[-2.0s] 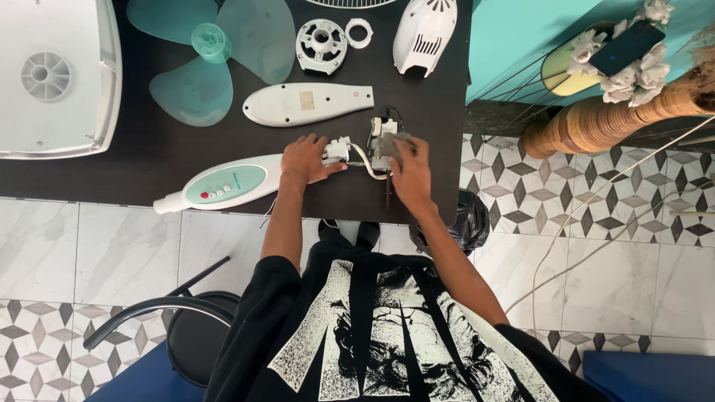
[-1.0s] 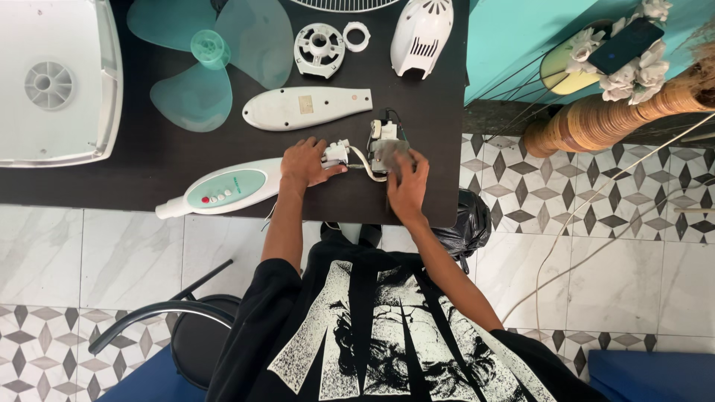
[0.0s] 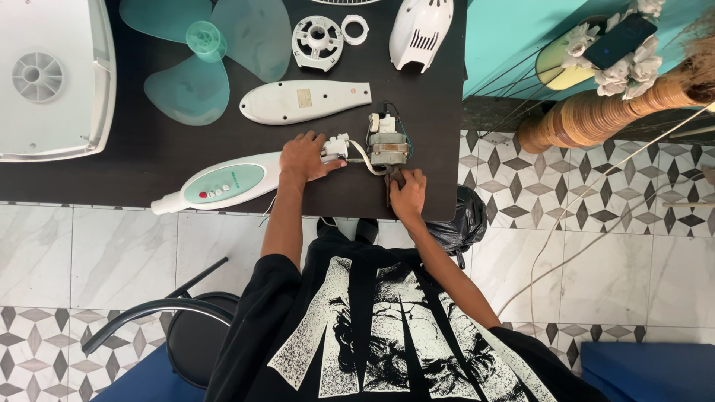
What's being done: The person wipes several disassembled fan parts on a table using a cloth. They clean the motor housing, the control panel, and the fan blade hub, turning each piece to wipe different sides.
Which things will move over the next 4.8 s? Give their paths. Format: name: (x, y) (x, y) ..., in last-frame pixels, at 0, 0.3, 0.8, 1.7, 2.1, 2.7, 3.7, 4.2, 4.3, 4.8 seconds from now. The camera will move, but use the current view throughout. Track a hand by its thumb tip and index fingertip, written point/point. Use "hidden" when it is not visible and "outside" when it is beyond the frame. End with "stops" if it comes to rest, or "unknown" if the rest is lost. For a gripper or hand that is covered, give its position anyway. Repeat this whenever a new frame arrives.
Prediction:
gray-brown cleaning cloth: (394, 179) (393, 174) (373, 171) (400, 175) (403, 171) (371, 156) (375, 155) (398, 183) stops
right hand: (393, 181)/(400, 172) (392, 180)/(398, 168) (377, 180)/(379, 174) (406, 167)/(415, 166) (409, 169)/(419, 165) (358, 168)/(352, 159) (361, 171)/(354, 159) (406, 181)/(410, 171) (409, 179)/(414, 172) (400, 185)/(401, 174)

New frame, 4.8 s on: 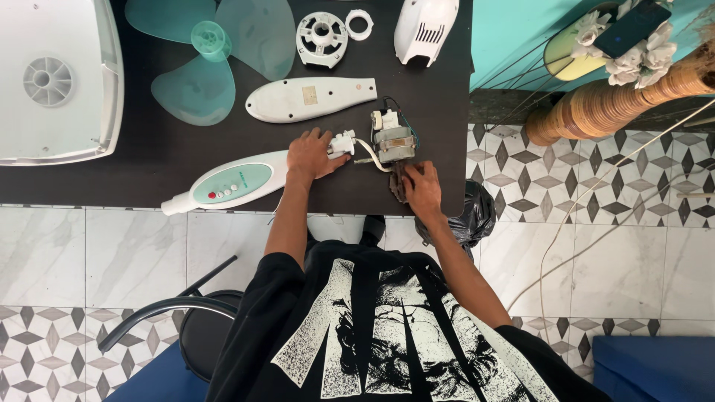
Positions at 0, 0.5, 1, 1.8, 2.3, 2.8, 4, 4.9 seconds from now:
gray-brown cleaning cloth: (400, 181) (402, 181) (373, 143) (332, 134) (328, 134) (346, 154) (349, 166) (342, 120)
left hand: (348, 160)/(330, 137) (347, 161)/(328, 139) (339, 168)/(326, 141) (335, 167)/(329, 140) (338, 165)/(331, 147) (333, 163)/(335, 142) (338, 152)/(339, 134) (336, 165)/(335, 140)
right hand: (405, 179)/(405, 168) (412, 176)/(416, 165) (373, 160)/(376, 140) (338, 140)/(337, 130) (338, 144)/(332, 129) (341, 166)/(350, 152) (344, 166)/(356, 163) (343, 127)/(347, 116)

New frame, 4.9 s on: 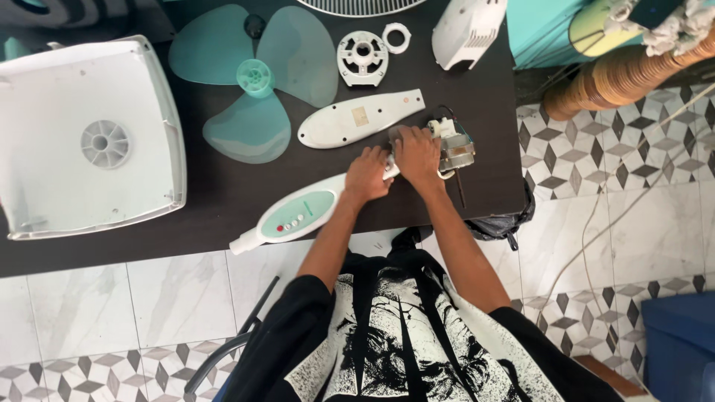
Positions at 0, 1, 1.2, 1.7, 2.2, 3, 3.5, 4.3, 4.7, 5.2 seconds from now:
gray-brown cleaning cloth: (395, 136) (414, 172) (416, 171) (415, 172) (415, 174) (396, 148) (405, 139) (382, 152) (359, 167) (330, 172)
white fan column with green control panel: (318, 205) (320, 204) (321, 204) (321, 203) (320, 203) (317, 200) (328, 187) (327, 172) (329, 171) (328, 164)
left hand: (392, 180)/(387, 156) (389, 179)/(380, 163) (390, 180)/(380, 161) (390, 180)/(387, 149) (391, 180)/(389, 143) (389, 179)/(376, 149) (300, 229)/(270, 189) (297, 205)/(266, 169) (298, 198)/(263, 171) (293, 189)/(264, 168)
right hand: (398, 142)/(400, 131) (392, 153)/(389, 150) (394, 154)/(390, 155) (390, 156)/(381, 154) (391, 144)/(392, 141) (394, 172)/(384, 161) (402, 155)/(395, 145) (378, 172)/(374, 152) (368, 183)/(362, 166) (335, 193)/(329, 177)

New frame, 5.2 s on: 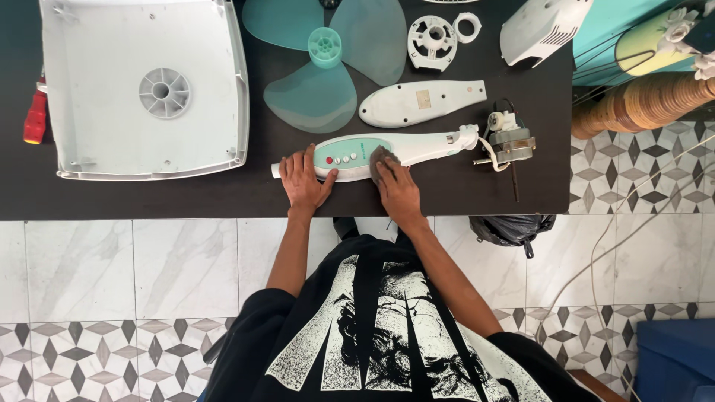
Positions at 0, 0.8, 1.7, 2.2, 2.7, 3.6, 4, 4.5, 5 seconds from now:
gray-brown cleaning cloth: (380, 160) (445, 156) (460, 140) (449, 148) (419, 146) (404, 140) (390, 142) (386, 142) (352, 150)
left hand: (337, 171)/(311, 146) (331, 145)/(310, 146) (333, 154)/(311, 148) (333, 145)/(311, 148) (335, 145)/(313, 142) (308, 153)/(283, 140) (292, 160)/(275, 158) stops
right hand: (381, 181)/(379, 165) (449, 166)/(449, 150) (462, 149)/(471, 134) (450, 157)/(453, 146) (424, 158)/(420, 146) (409, 149)/(408, 137) (395, 153)/(393, 139) (392, 150)/(389, 136) (361, 162)/(352, 148)

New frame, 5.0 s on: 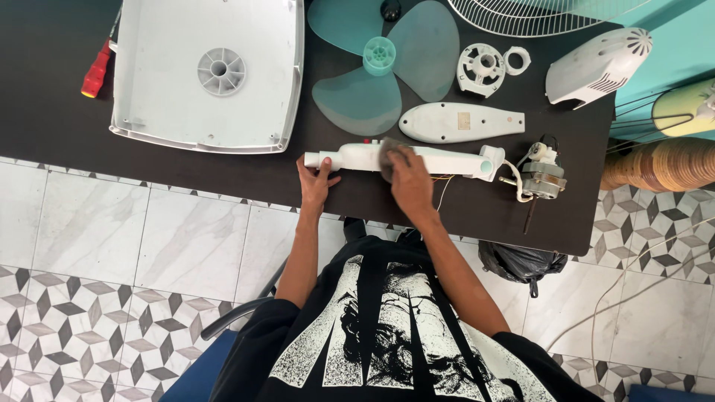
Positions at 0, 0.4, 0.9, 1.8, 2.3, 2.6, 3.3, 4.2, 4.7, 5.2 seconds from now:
gray-brown cleaning cloth: (390, 155) (379, 153) (365, 168) (334, 156) (333, 151) (333, 153) (371, 148) (439, 158) (464, 181) (464, 189)
left hand: (329, 158)/(311, 153) (329, 159)/(310, 154) (319, 162)/(309, 149) (309, 160)/(313, 153) (320, 161)/(316, 150) (318, 162)/(315, 150) (333, 162)/(314, 153) (324, 162)/(308, 151) (328, 161)/(310, 148) (331, 157)/(311, 154)
right hand: (397, 168)/(391, 153) (382, 169)/(377, 152) (343, 174)/(336, 156) (337, 173)/(329, 154) (333, 170)/(326, 151) (340, 165)/(334, 148) (364, 166)/(366, 148) (433, 176)/(435, 151) (470, 185)/(478, 166) (477, 187)/(488, 168)

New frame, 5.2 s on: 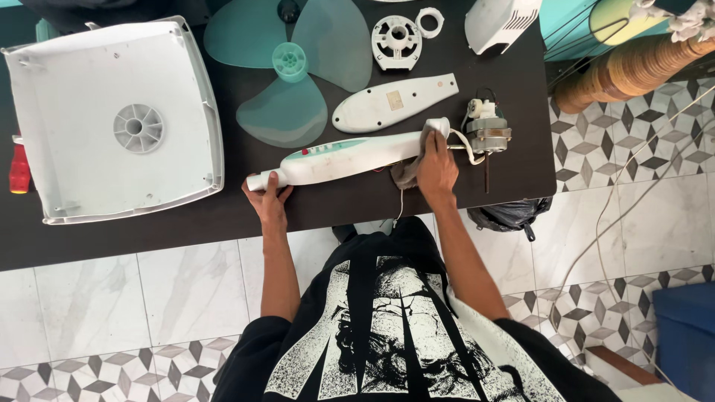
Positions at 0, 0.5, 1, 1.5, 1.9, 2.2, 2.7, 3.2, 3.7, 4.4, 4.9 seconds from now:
gray-brown cleaning cloth: (416, 162) (416, 157) (400, 161) (397, 163) (362, 166) (373, 168) (332, 184) (309, 185) (274, 182) (292, 186) (367, 167)
left hand: (274, 173)/(256, 174) (277, 178)/(257, 175) (285, 187)/(263, 181) (289, 185)/(264, 176) (287, 185)/(261, 174) (287, 185)/(261, 174) (284, 185)/(258, 174) (278, 187)/(257, 172) (261, 192)/(252, 177) (265, 190)/(258, 176) (268, 188)/(260, 172)
right hand: (427, 155)/(433, 133) (427, 149)/(426, 131) (402, 157)/(402, 140) (403, 159)/(402, 137) (362, 183)/(354, 164) (370, 176)/(368, 158) (337, 195)/(325, 187) (317, 201)/(307, 192) (283, 199)/(275, 190) (302, 204)/(290, 193) (375, 181)/(370, 168)

